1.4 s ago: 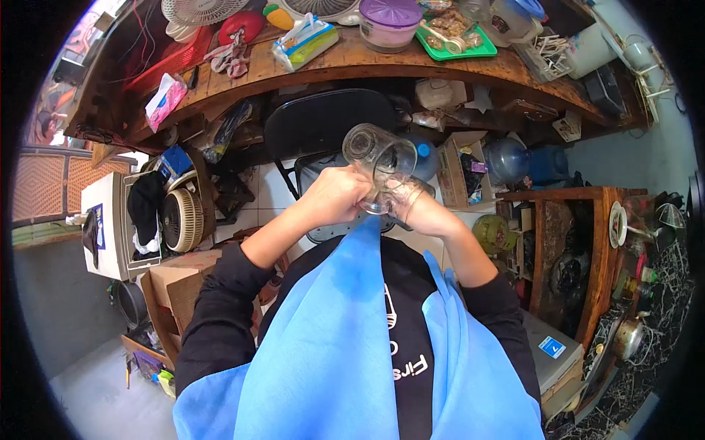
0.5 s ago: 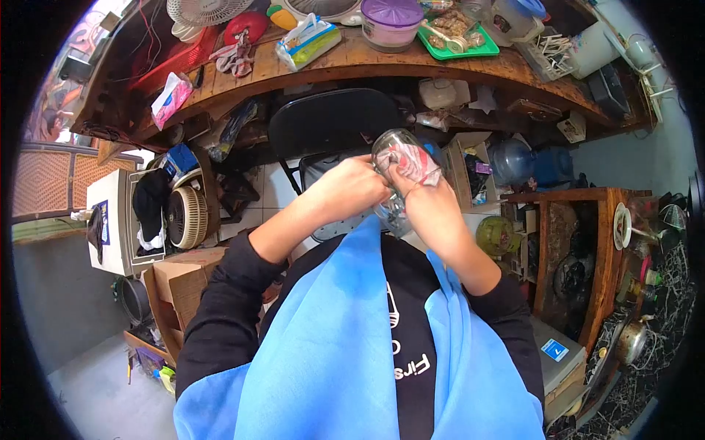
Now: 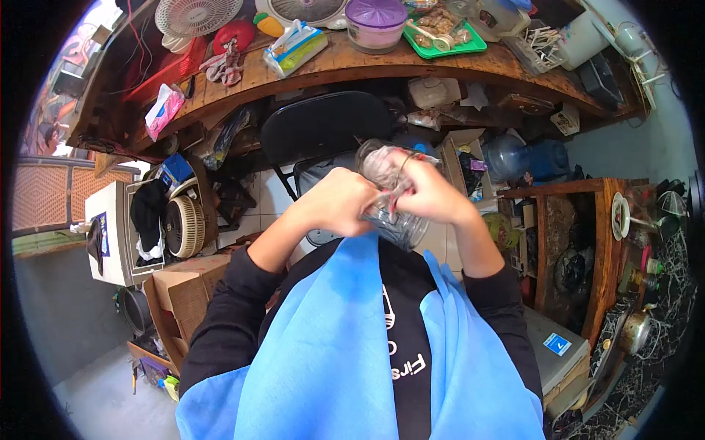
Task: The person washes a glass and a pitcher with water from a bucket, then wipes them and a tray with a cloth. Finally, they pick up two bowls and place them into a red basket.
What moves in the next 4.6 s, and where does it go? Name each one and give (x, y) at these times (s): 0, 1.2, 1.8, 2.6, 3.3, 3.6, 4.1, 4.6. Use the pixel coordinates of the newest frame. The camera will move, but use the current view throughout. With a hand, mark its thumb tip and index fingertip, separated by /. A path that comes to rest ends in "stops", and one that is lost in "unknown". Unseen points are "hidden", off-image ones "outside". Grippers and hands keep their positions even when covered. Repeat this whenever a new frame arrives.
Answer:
large dimpled glass mug: (399, 222) (305, 228) (319, 229) (434, 231) (542, 325) (558, 298) (584, 211) (592, 162)
small clear glass mug: (378, 164) (389, 174) (385, 170) (416, 163) (571, 284) (581, 261) (589, 174) (588, 121)
red and white striped cloth: (388, 167) (393, 137) (394, 128) (460, 254) (581, 264) (562, 265) (578, 241) (590, 184)
left hand: (362, 213)/(360, 206) (354, 179)/(333, 205) (365, 178)/(341, 206) (423, 182)/(409, 204) (563, 297)/(547, 298) (574, 268)/(561, 275) (587, 189)/(576, 186) (590, 132)/(583, 139)
right hand: (396, 197)/(380, 168) (407, 131)/(372, 131) (413, 136)/(386, 134) (483, 241)/(461, 220) (585, 282)/(579, 267) (575, 269)/(564, 257) (589, 217)/(576, 213) (591, 174)/(587, 171)

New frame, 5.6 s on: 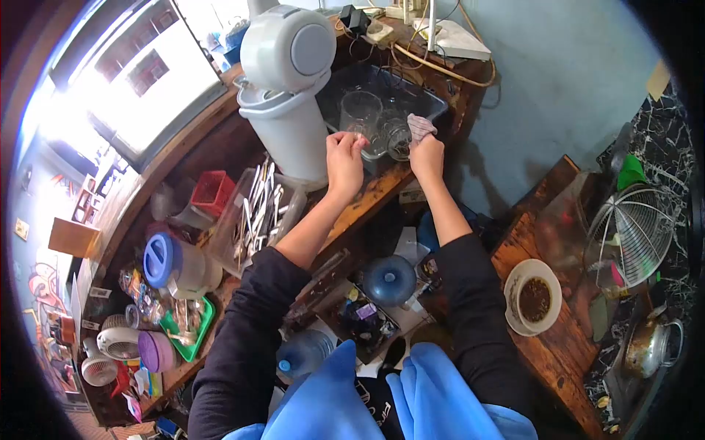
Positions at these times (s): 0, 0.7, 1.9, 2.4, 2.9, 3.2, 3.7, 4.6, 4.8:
large dimpled glass mug: (399, 139) (408, 111) hidden hidden hidden hidden hidden hidden hidden
small clear glass mug: (360, 119) (364, 105) hidden hidden hidden hidden hidden hidden hidden
red and white striped cloth: (421, 128) (411, 112) (362, 315) (304, 365) (258, 434) outside (199, 413) (198, 390) (197, 392)
left hand: (362, 140)/(363, 143) (368, 114)/(372, 119) (341, 308)/(342, 303) (297, 384)/(292, 379) outside/(245, 438) outside (187, 428)/(185, 425) (185, 393)/(180, 391) (186, 397)/(178, 396)
right hand: (415, 135)/(416, 134) (410, 105)/(412, 110) (364, 313)/(358, 303) (297, 365)/(295, 363) outside/(252, 431) outside/(235, 438) (205, 399)/(203, 397) (202, 388)/(192, 377) (202, 393)/(193, 380)

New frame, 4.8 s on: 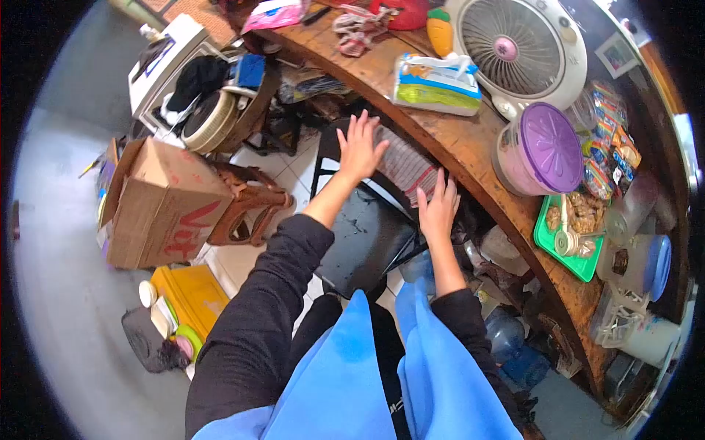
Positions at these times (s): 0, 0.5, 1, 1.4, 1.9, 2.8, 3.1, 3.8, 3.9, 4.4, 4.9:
left hand: (386, 144)/(375, 123) (223, 318)/(219, 309) (165, 340)/(162, 334) (134, 341)/(134, 336) (93, 286)/(94, 282) (81, 165)/(83, 161) (84, 137)/(87, 134) (103, 85)/(105, 86) (107, 75)/(109, 76) (134, 23)/(136, 22) (150, 12)/(151, 13)
right hand: (417, 192)/(438, 173) (307, 308)/(305, 287) (193, 315)/(193, 302) (145, 329)/(143, 317) (89, 276)/(87, 267) (86, 165)/(87, 156) (91, 137)/(93, 129) (112, 67)/(116, 64) (119, 59)/(124, 55) (137, 27)/(143, 24) (156, 7)/(160, 5)

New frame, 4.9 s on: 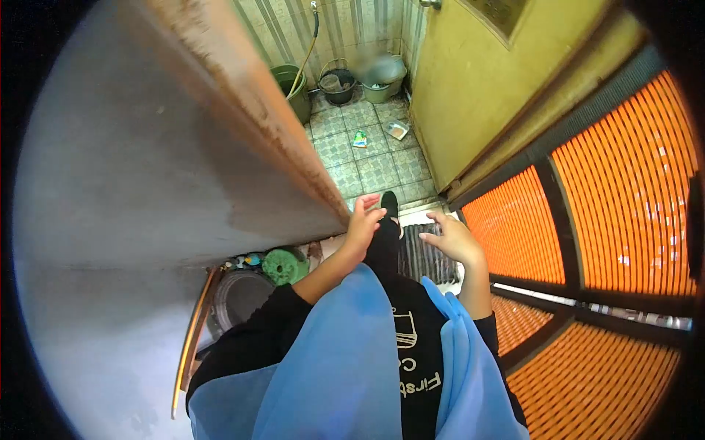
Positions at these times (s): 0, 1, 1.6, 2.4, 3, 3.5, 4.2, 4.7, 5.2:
clear glass tumbler: hidden hidden (261, 155) (275, 177) (223, 90) (386, 107) (382, 320) (233, 379) outside
small clear glass mug: hidden hidden (260, 145) (271, 157) (225, 59) (342, 61) (325, 260) (235, 321) outside
left hand: (383, 206)/(378, 195) (332, 76)/(326, 83) (275, 154)/(270, 161) (285, 176)/(277, 182) (239, 94)/(221, 109) (397, 124)/(368, 159) (377, 304)/(377, 319) (224, 369)/(239, 368) outside
right hand: (423, 234)/(431, 213) (369, 65)/(366, 63) (294, 127)/(294, 128) (284, 162)/(286, 157) (252, 73)/(233, 71) (343, 72)/(324, 94) (323, 259)/(304, 251) (239, 318)/(231, 305) outside/(260, 435)

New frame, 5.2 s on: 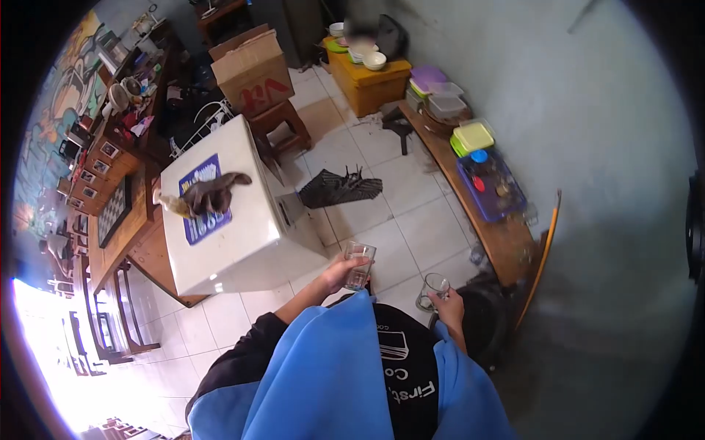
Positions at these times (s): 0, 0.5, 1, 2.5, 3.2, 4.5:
red and white striped cloth: hidden (173, 96) (173, 96) (173, 96) (173, 96) (179, 45)
clear glass tumbler: (358, 266) (356, 99) (319, 50) (238, 13) (198, 31) (175, 40)
small clear glass mug: (433, 293) (402, 111) (352, 36) (235, 13) (194, 34) (172, 36)
left hand: (366, 261)/(367, 251) (364, 106)/(356, 102) (321, 54)/(316, 59) (244, 14)/(241, 18) (204, 30)/(201, 37) (178, 46)/(178, 43)
right hand: (430, 296)/(445, 289) (404, 134)/(414, 122) (359, 56)/(359, 48) (242, 17)/(239, 19) (200, 41)/(199, 45) (181, 42)/(177, 46)

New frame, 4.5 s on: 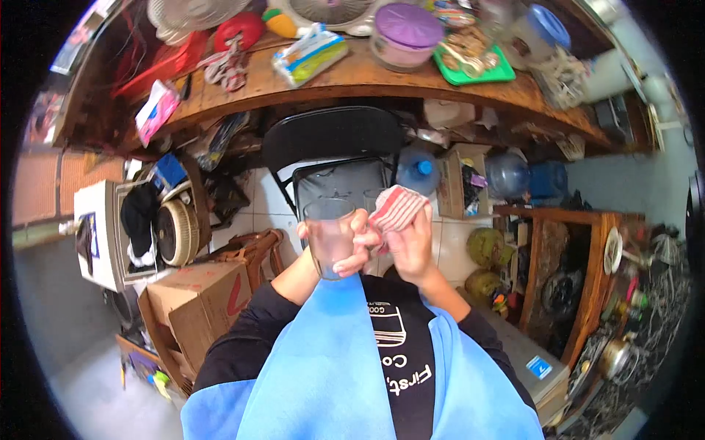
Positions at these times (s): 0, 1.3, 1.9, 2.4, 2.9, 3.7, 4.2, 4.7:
red and white striped cloth: (397, 211) (522, 338) (516, 347) (569, 324) (538, 323) (547, 306) (600, 198) (613, 189)
clear glass tumbler: (332, 236) (545, 343) (514, 356) (542, 328) (551, 339) (551, 311) (585, 193) (619, 176)
small clear glass mug: (372, 225) (553, 345) (524, 361) (557, 327) (565, 337) (575, 279) (583, 163) (617, 146)
left hand: (297, 232)/(356, 228) (550, 338)/(546, 343) (510, 356)/(510, 365) (533, 325)/(546, 332) (544, 342)/(553, 339) (549, 324)/(563, 303) (586, 207)/(585, 182) (621, 186)/(616, 166)
right hand: (390, 233)/(388, 204) (539, 330)/(533, 321) (521, 371)/(508, 363) (579, 334)/(574, 317) (552, 320)/(547, 310) (546, 338)/(544, 326) (606, 210)/(606, 206) (625, 185)/(614, 176)

